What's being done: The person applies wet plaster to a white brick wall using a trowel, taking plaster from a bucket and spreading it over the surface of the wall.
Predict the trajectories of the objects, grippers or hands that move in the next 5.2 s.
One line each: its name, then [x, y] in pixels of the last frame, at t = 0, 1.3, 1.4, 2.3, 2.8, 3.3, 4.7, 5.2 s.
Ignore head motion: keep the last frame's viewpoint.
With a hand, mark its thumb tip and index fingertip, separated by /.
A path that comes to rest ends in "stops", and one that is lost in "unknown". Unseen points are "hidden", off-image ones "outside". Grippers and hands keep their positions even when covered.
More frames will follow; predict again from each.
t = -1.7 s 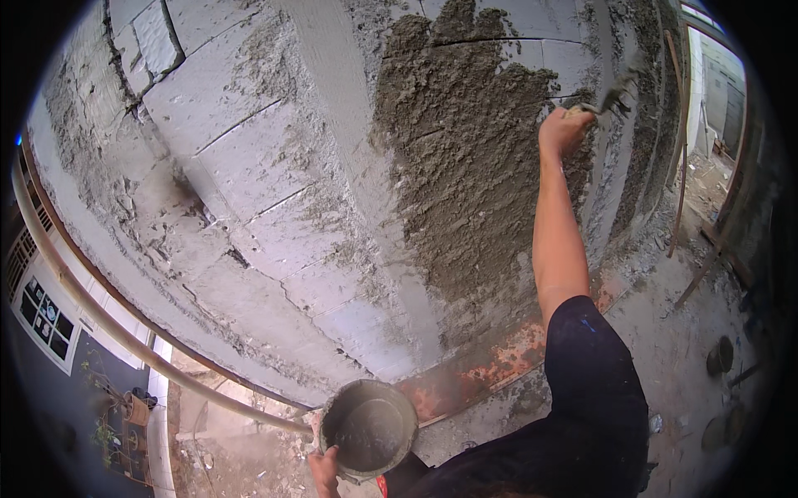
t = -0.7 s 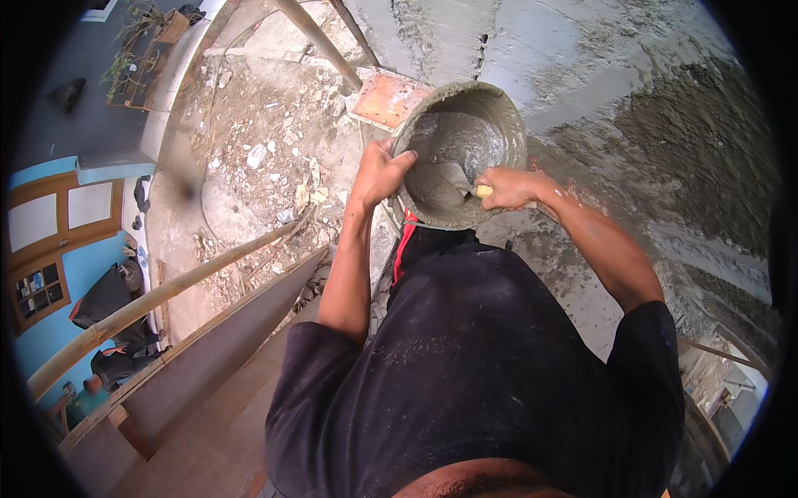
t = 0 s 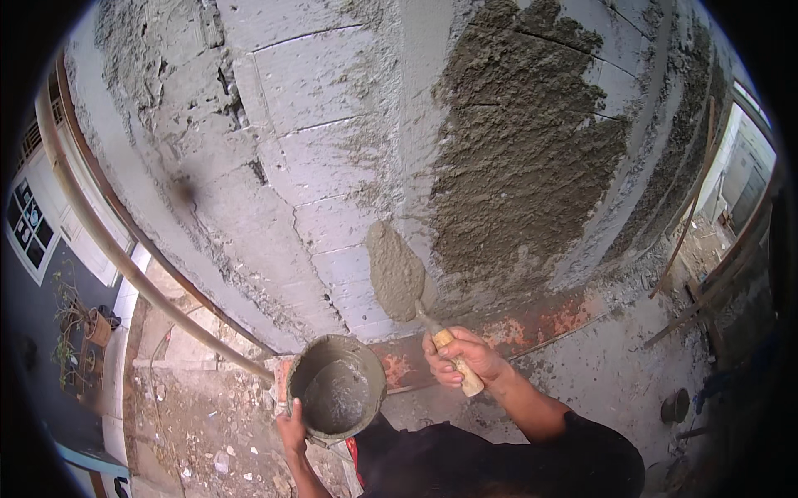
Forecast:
round gray plaster bucket: [337, 387] [367, 390] [369, 392] [354, 384] [347, 373] [351, 377] [343, 378] [342, 374]
wooden-handled trowel: [413, 299] [392, 357] [388, 353] [415, 345] [716, 164] [421, 207] [466, 227] hidden
left hand: [299, 398]/[304, 410] [334, 405]/[336, 404] [335, 408]/[337, 407] [312, 389]/[315, 408] [306, 380]/[308, 394] [314, 377]/[309, 374] [306, 384]/[300, 374] [305, 378]/[295, 368]
right hand: [444, 353]/[436, 353] [434, 361]/[428, 355] [427, 357]/[422, 353] [442, 384]/[439, 381] [681, 130]/[685, 137] [436, 263]/[437, 244] [470, 290]/[463, 282] [735, 95]/[741, 116]

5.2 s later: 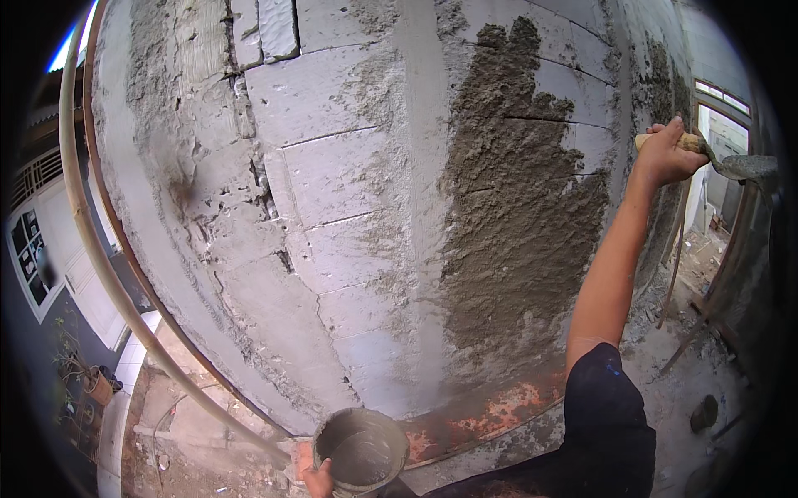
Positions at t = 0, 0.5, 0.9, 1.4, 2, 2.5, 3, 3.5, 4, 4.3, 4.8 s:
round gray plaster bucket: [360, 451] [357, 459] [365, 457] [364, 460] [370, 464] [370, 464] [363, 468] [349, 463] [356, 462] [357, 461] [360, 456]
wooden-handled trowel: [721, 162] [432, 251] [529, 466] [526, 446] [383, 417] [364, 468] [384, 443] [403, 421] [419, 426] [419, 426] [359, 436]
left hand: [324, 457]/[313, 448] [325, 468]/[318, 464] [334, 474]/[330, 472] [336, 475]/[334, 477] [344, 475]/[343, 485] [344, 475]/[348, 487] [338, 472]/[335, 477] [318, 465]/[323, 472] [328, 476]/[332, 488] [327, 470]/[331, 485] [337, 460]/[340, 470]
right hand: [676, 118]/[686, 132] [422, 305]/[430, 290] [524, 487]/[525, 486] [523, 470]/[527, 471] [416, 416]/[415, 414] [395, 465]/[396, 466] [411, 452]/[409, 445] [435, 430]/[436, 424] [446, 439]/[452, 436] [444, 442]/[444, 435] [383, 436]/[381, 429]

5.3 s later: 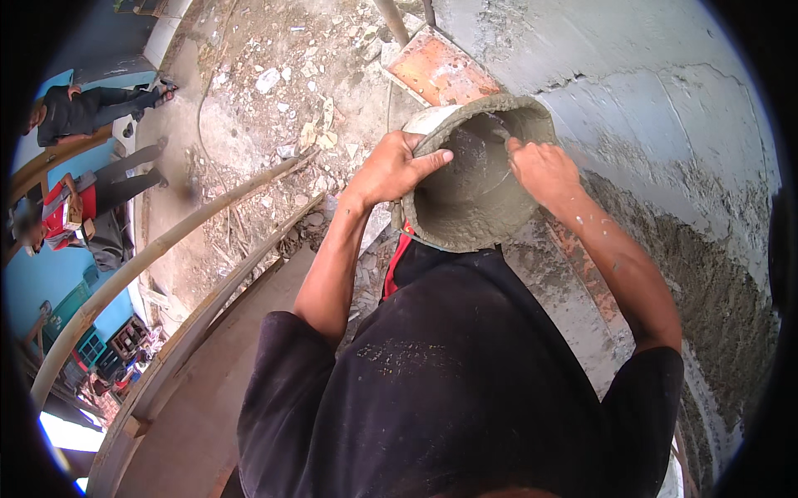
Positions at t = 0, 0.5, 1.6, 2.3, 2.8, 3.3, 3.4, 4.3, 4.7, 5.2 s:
round gray plaster bucket: [476, 173] [502, 244] [465, 212] [489, 213] [518, 250] [502, 266] [500, 262] [487, 204] [480, 226] [517, 277]
wooden-handled trowel: [493, 129] [501, 215] [638, 397] hidden [552, 230] [496, 276] [510, 278] outside [734, 396] [510, 239]
left hand: [452, 156]/[438, 157] [471, 231]/[454, 234] [414, 198]/[406, 184] [445, 202]/[434, 165] [488, 238]/[465, 229] [479, 250]/[453, 248] [472, 242]/[450, 245] [433, 178]/[410, 192] [436, 208]/[425, 198] [499, 262]/[472, 257]
right hand: [523, 162]/[522, 152] [528, 239]/[535, 224] [594, 419]/[594, 411] unknown

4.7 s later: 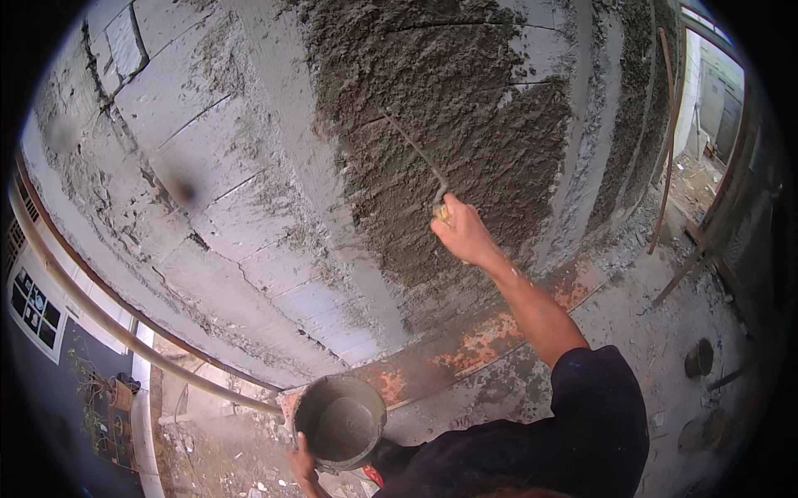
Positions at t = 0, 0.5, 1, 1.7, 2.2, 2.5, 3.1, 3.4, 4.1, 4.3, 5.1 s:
round gray plaster bucket: [339, 422] [360, 412] [342, 420] [335, 402] [340, 424] [350, 423] [369, 417] [353, 422] [349, 404] [352, 404] [374, 405]
wooden-handled trowel: [428, 166] [369, 409] [380, 428] [633, 175] [553, 115] [374, 350] [384, 434] [379, 427] [581, 134] [681, 110] [376, 371]
left hand: [296, 432]/[304, 439] [334, 417]/[340, 434] [314, 429]/[324, 446] [296, 413]/[302, 430] [302, 437]/[313, 453] [316, 443]/[322, 465] [337, 434]/[340, 441] [322, 436]/[331, 447] [310, 418]/[314, 430] [309, 417]/[306, 415] [338, 422]/[341, 439]
right hand: [436, 221]/[444, 212] [394, 398]/[393, 395] [413, 425]/[416, 422] [604, 222]/[599, 206] [531, 140]/[540, 142] [404, 358]/[402, 344] [419, 421]/[420, 418] [418, 427]/[418, 425] [560, 197]/[550, 168] [628, 87]/[642, 88] [409, 371]/[401, 365]

